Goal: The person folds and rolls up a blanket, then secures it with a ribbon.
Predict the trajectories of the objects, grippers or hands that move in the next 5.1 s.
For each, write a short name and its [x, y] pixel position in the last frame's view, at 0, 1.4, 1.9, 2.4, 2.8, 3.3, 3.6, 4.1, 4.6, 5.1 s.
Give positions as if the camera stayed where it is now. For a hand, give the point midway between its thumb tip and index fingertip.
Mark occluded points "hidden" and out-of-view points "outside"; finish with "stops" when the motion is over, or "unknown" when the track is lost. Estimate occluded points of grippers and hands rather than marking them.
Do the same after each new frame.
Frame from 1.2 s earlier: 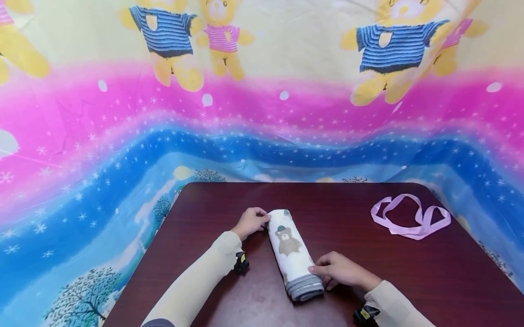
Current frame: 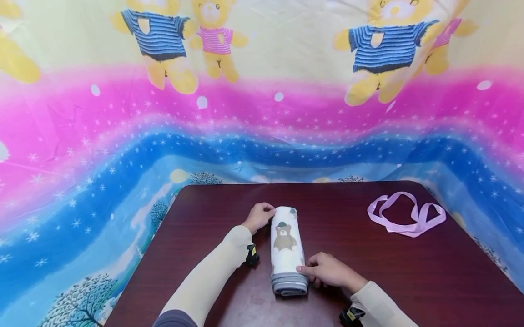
pink ribbon: [407, 226] [407, 226] [407, 226] [407, 226] [408, 227] [404, 224] [396, 223] [379, 218] [356, 207] [329, 220]
left hand: [277, 212] [285, 205] [327, 208] [371, 220] [388, 223] [388, 229] [372, 216] [342, 195] [290, 177] [249, 181]
right hand: [305, 275] [339, 270] [377, 248] [407, 235] [425, 232] [414, 234] [404, 229] [399, 236] [391, 234] [380, 237]

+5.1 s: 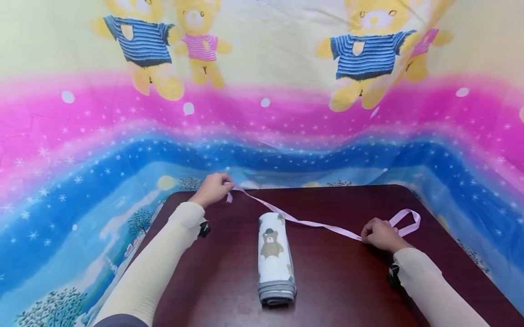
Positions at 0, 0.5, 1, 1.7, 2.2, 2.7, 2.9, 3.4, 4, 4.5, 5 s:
pink ribbon: [315, 224] [296, 213] [289, 223] [287, 222] [289, 219] [283, 217] [281, 212] [282, 216] [282, 208] [284, 194] [279, 211]
left hand: [237, 186] [207, 196] [195, 224] [253, 229] [260, 232] [246, 211] [237, 205] [206, 203] [186, 208] [177, 198] [185, 206]
right hand: [367, 240] [359, 227] [358, 237] [318, 234] [319, 230] [323, 219] [330, 215] [363, 209] [382, 202] [391, 191] [375, 204]

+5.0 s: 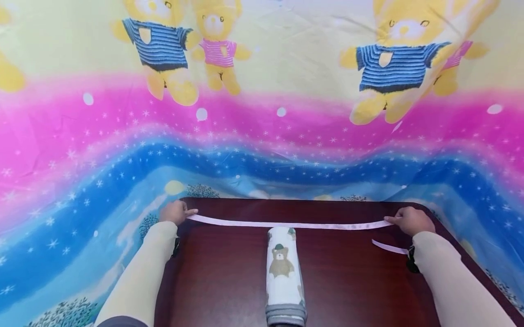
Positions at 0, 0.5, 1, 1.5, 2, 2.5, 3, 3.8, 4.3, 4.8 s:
pink ribbon: [291, 225] [291, 224] [291, 225] [295, 225] [299, 230] hidden hidden [300, 252] [302, 258] [302, 260]
left hand: [192, 214] [196, 210] [219, 225] [236, 227] [236, 233] unknown
right hand: [396, 225] [395, 224] [355, 231] [336, 234] [339, 238] unknown

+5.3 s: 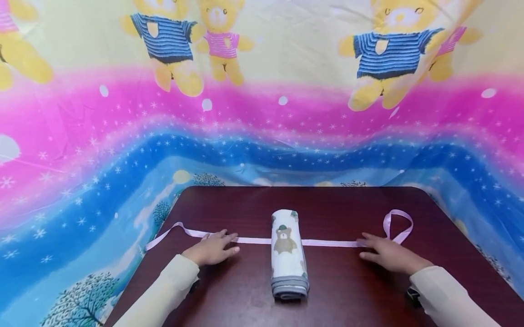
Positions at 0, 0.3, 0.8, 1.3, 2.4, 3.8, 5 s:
left hand: [239, 243] [227, 233] [223, 240] [221, 239] [202, 219] [194, 220] [168, 217]
right hand: [363, 248] [375, 235] [389, 239] [388, 241] [411, 189] [441, 196] [369, 146]

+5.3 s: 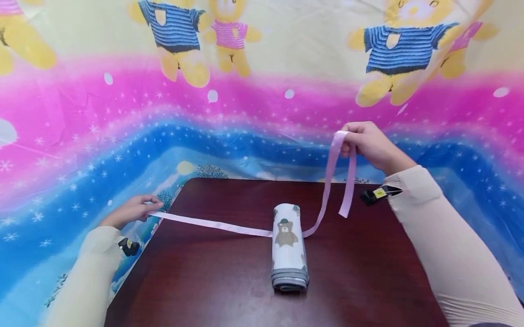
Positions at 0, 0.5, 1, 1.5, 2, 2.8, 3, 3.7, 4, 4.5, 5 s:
pink ribbon: [306, 233] [305, 234] [277, 235] [249, 234] [288, 235] [285, 237] [286, 236] stops
left hand: [164, 207] [162, 211] [164, 212] [170, 211] [180, 209] [183, 203] [185, 197] [212, 193] [231, 189] [252, 191] [287, 193]
right hand: [339, 140] [288, 155] [249, 182] [219, 224] [194, 250] [294, 223] [309, 223] [307, 234] stops

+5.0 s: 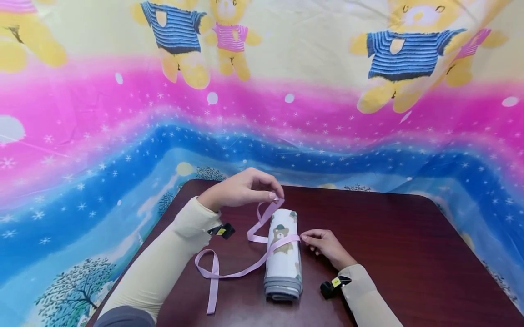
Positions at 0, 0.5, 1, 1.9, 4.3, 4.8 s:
pink ribbon: [283, 241] [284, 243] [291, 257] [281, 246] [285, 244] [285, 244]
left hand: [282, 199] [315, 228] [317, 251] [266, 263] [269, 251] [274, 251]
right hand: [305, 238] [307, 239] [310, 239] [316, 270] unknown

